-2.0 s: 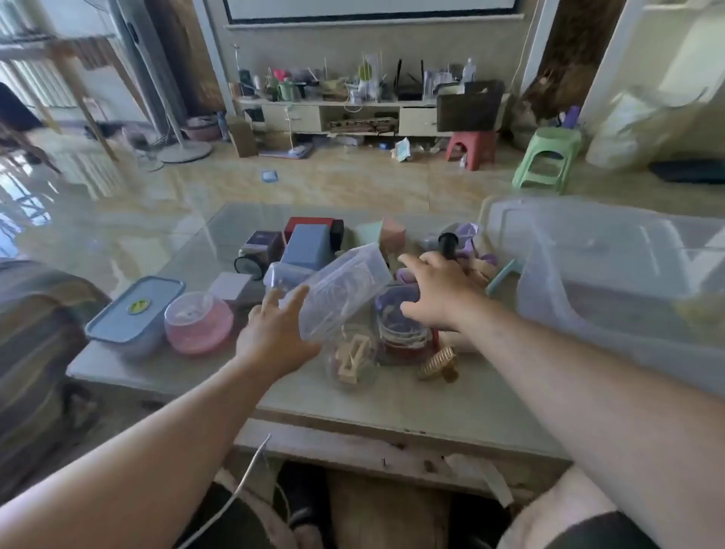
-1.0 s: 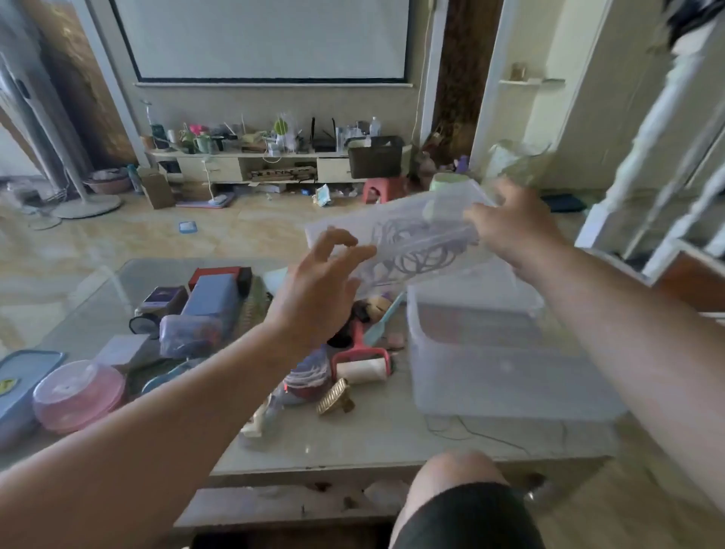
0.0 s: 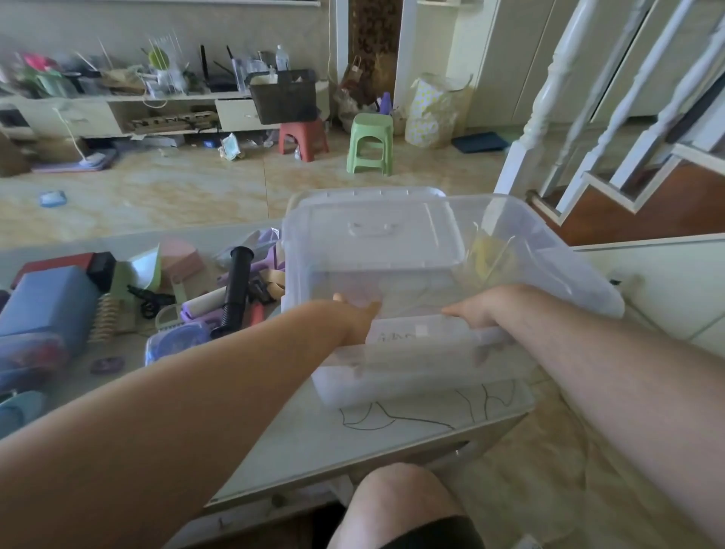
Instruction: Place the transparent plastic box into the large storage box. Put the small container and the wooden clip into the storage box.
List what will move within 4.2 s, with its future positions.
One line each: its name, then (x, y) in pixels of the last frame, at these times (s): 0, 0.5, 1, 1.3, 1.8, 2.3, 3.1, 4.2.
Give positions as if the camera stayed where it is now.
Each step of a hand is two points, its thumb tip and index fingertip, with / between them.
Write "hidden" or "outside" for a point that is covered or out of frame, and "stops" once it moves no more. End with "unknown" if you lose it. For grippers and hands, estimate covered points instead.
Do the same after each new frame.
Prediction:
clear rectangular box with white cables: (419, 343) (411, 345) (391, 345) stops
small round clear container of wooden clips: (107, 450) (107, 450) (107, 450) (107, 450) (102, 417) (306, 225) (351, 315) (338, 311)
golden-brown hair clip: (222, 412) (222, 412) (222, 412) (207, 412) (175, 410) (356, 235) (382, 314) hidden
clear case with blue lid and coiled cable: (178, 343) (178, 343) (178, 343) (178, 343) (178, 343) (178, 343) hidden (170, 366)
left hand: (389, 323)/(384, 293) (365, 334)/(375, 309) (125, 374)/(127, 321) (126, 474)/(112, 390) (115, 462)/(112, 363) (335, 262)/(322, 181) (345, 331)/(363, 297) (177, 395)/(160, 340)
right hand: (477, 360)/(441, 306) (450, 340)/(433, 283) (198, 337)/(176, 297) (205, 433)/(195, 392) (198, 415)/(185, 400) (351, 250)/(361, 230) (383, 316)/(377, 305) (141, 378)/(149, 332)

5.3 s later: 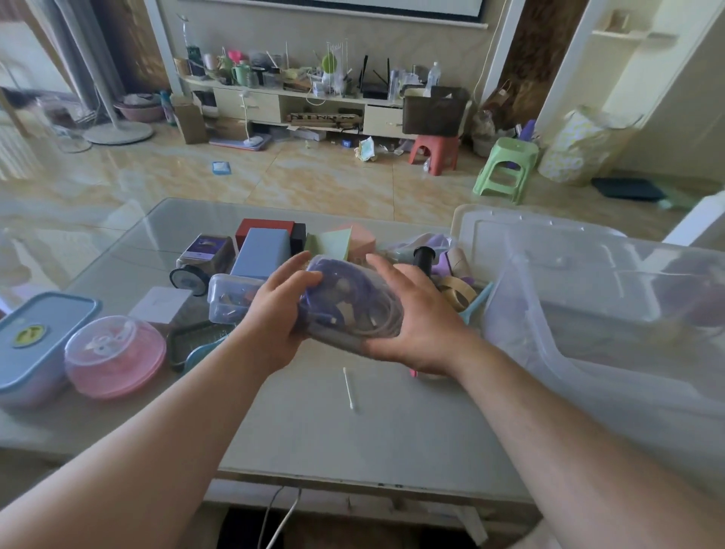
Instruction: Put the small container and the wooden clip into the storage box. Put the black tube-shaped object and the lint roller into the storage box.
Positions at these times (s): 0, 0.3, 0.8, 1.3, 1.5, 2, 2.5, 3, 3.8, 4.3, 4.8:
clear case with blue lid and coiled cable: (349, 303) (367, 274) (675, 291) (618, 345) (621, 346) (607, 349) stops
black tube: (424, 260) (424, 260) (424, 260) (424, 260) (424, 260) (424, 260) (424, 260) (424, 260) (408, 274) (417, 289) (435, 243)
red lint roller: (442, 356) (442, 356) (442, 356) (442, 356) (442, 356) (442, 356) (442, 356) (388, 379) stops
left hand: (323, 280)/(328, 264) (328, 249)/(342, 236) (667, 287)/(637, 259) (582, 356)/(589, 352) (596, 355)/(603, 349) (434, 256)/(464, 251) (312, 345)/(329, 319) (393, 347)/(388, 321) (386, 326)/(401, 292) (376, 317)/(375, 306) (351, 271)/(366, 234)
right hand: (355, 345)/(367, 255) (379, 314)/(408, 211) (706, 346)/(683, 261) (644, 378)/(617, 334) (641, 368)/(630, 360) (594, 274)/(580, 254) (420, 369)/(409, 312) (405, 323)/(399, 323) (413, 314)/(420, 312) (416, 302)/(442, 258) (486, 258)/(478, 212)

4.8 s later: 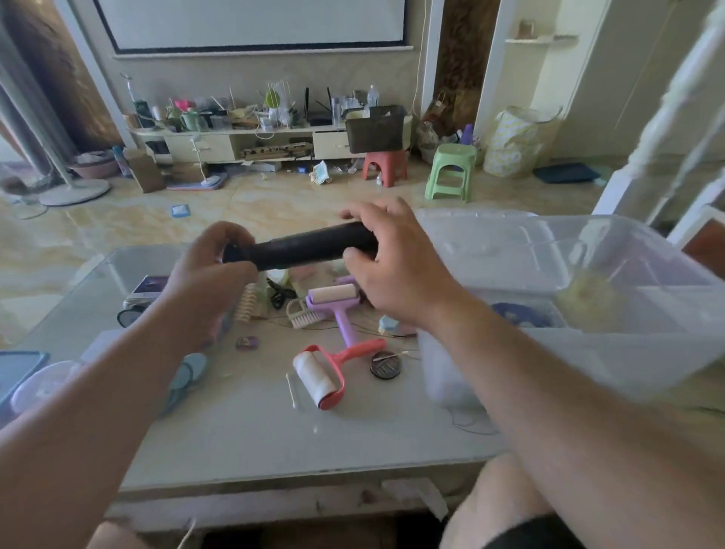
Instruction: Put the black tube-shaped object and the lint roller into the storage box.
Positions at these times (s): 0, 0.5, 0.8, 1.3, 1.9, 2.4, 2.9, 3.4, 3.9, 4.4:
black tube: (306, 247) (559, 284) (542, 341) (509, 356) stops
red lint roller: (325, 372) (325, 372) (325, 372) (325, 372) (325, 372) (324, 378) (296, 376) (432, 272) (551, 287) (484, 311)
purple lint roller: (334, 301) (334, 301) (334, 301) (334, 301) (334, 301) (332, 298) (311, 273) (355, 209) (519, 229) (506, 272)
left hand: (254, 282)/(259, 249) (500, 294)/(506, 284) (495, 357)/(484, 345) (475, 344)/(468, 330) (297, 383)/(296, 344) (345, 319)/(349, 316) (303, 309)/(315, 310) (339, 226)/(323, 227) (472, 243)/(465, 252) (457, 280)/(462, 277)
right hand: (351, 252)/(340, 217) (611, 301)/(595, 291) (607, 351)/(579, 343) (539, 335)/(524, 321) (345, 350)/(327, 335) (343, 358)/(336, 351) (320, 366)/(318, 354) (471, 278)/(465, 246) (579, 288)/(575, 281) (522, 306)/(521, 292)

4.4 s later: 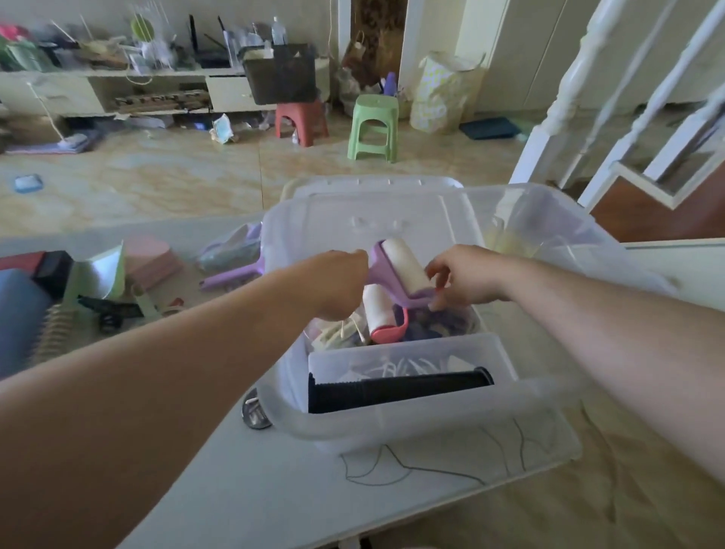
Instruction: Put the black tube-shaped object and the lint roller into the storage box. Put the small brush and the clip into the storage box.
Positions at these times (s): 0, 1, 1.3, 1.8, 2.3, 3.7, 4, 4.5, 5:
red lint roller: (385, 315) (392, 308) (392, 308) (393, 309) (448, 283) (502, 314) stops
purple lint roller: (400, 274) (505, 304) (497, 299) (525, 325) stops
white cotton swab: (109, 481) (109, 481) (109, 481) (109, 481) (109, 481) (109, 481) (109, 481) (125, 407) (155, 267)
round black needle case: (256, 410) (256, 410) (256, 410) (256, 410) (256, 410) (256, 410) (224, 421) (159, 442) (295, 265)
left hand: (345, 282)/(351, 277) (368, 298)/(385, 279) (368, 298)/(383, 286) (365, 314)/(392, 287) (367, 301)/(388, 270) (103, 438)/(131, 400) (105, 478)/(133, 449) (105, 444)/(112, 438) (166, 288)/(171, 283)
right hand: (428, 306)/(427, 288) (486, 294)/(494, 282) (497, 292)/(485, 279) (451, 293)/(442, 267) (510, 272)/(504, 261) (93, 416)/(60, 391) (258, 420)/(239, 395) (149, 473)/(171, 430) (296, 311)/(283, 261)

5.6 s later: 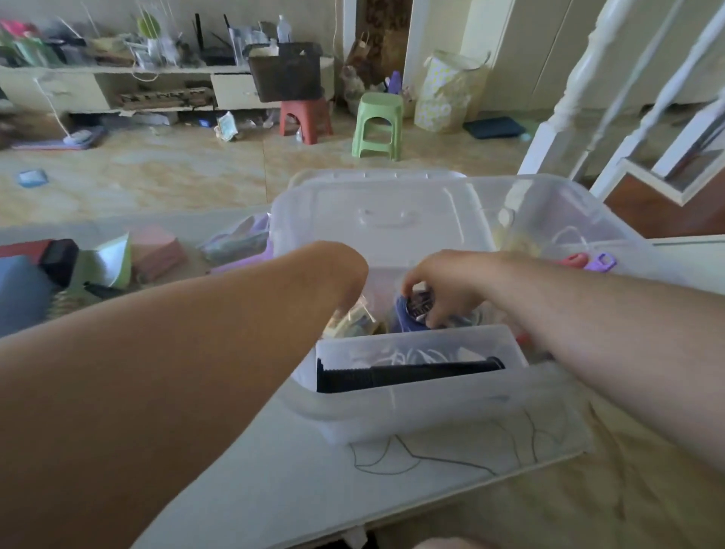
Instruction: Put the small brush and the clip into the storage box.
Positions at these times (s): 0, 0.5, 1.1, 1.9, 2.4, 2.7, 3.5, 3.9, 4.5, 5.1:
round black needle case: (420, 303) (431, 314) stops
small pale green brush: (162, 317) (162, 317) (162, 317) (157, 325) (180, 393) (188, 400) (218, 320) (206, 323) (174, 394) (156, 407)
tiny purple box: (54, 384) (54, 384) (54, 384) hidden hidden (113, 396) hidden hidden (47, 439) hidden
small red clip: hidden hidden hidden hidden (178, 395) (171, 400) (171, 400) (131, 413) (69, 433) (80, 438)
left hand: (330, 307)/(333, 301) (364, 260)/(367, 265) outside (63, 396)/(87, 378) (88, 405)/(95, 403) (104, 410)/(135, 386) (254, 401)/(219, 364) (285, 413)/(293, 385) (78, 456)/(78, 415) (76, 441)/(77, 429)
right hand: (431, 331)/(405, 302) (383, 289)/(384, 267) (85, 319)/(83, 317) (134, 353)/(150, 301) (168, 423)/(160, 345) (185, 380)/(186, 370) (232, 313)/(219, 300) (243, 327)/(210, 309) (190, 407)/(180, 375) (203, 409)/(204, 404)

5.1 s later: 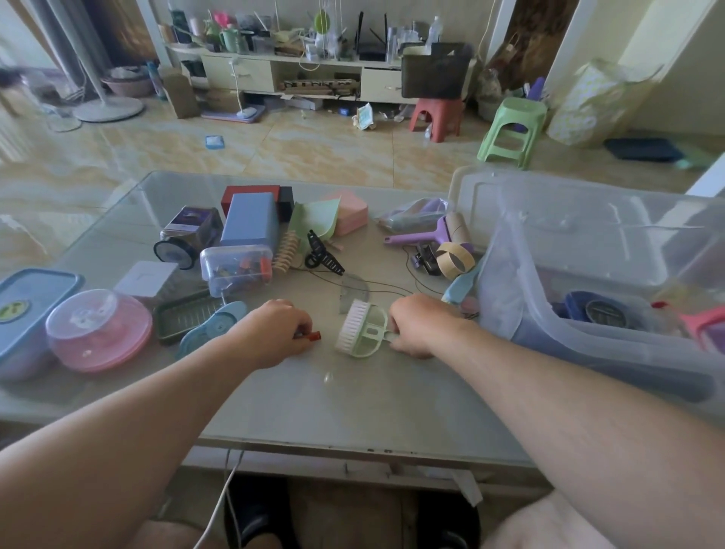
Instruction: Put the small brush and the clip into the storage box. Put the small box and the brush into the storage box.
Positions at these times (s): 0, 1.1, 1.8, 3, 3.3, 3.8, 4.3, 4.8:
small pale green brush: (364, 329) (576, 299) (577, 297) hidden hidden hidden (573, 291) (573, 291)
small red clip: (313, 336) (564, 279) hidden hidden hidden hidden hidden hidden
teal correction tape dispenser: (211, 327) hidden hidden (240, 311) (250, 302) (301, 275) (660, 233) (595, 282)
black hair claw clip: (322, 255) (322, 255) (322, 255) (322, 255) (315, 255) (373, 207) (668, 265) (626, 287)
left hand: (312, 337)/(308, 330) (562, 276)/(550, 273) (540, 253)/(561, 258) (233, 333)/(249, 285) (267, 327)/(253, 283) (303, 304)/(312, 252) (618, 261)/(658, 205) (565, 293)/(587, 268)
right hand: (402, 340)/(404, 336) (605, 296)/(601, 282) (603, 279)/(597, 275) (325, 287)/(344, 280) (314, 284)/(311, 276) (364, 215)/(387, 192) (674, 287)/(668, 264) (646, 311)/(643, 290)

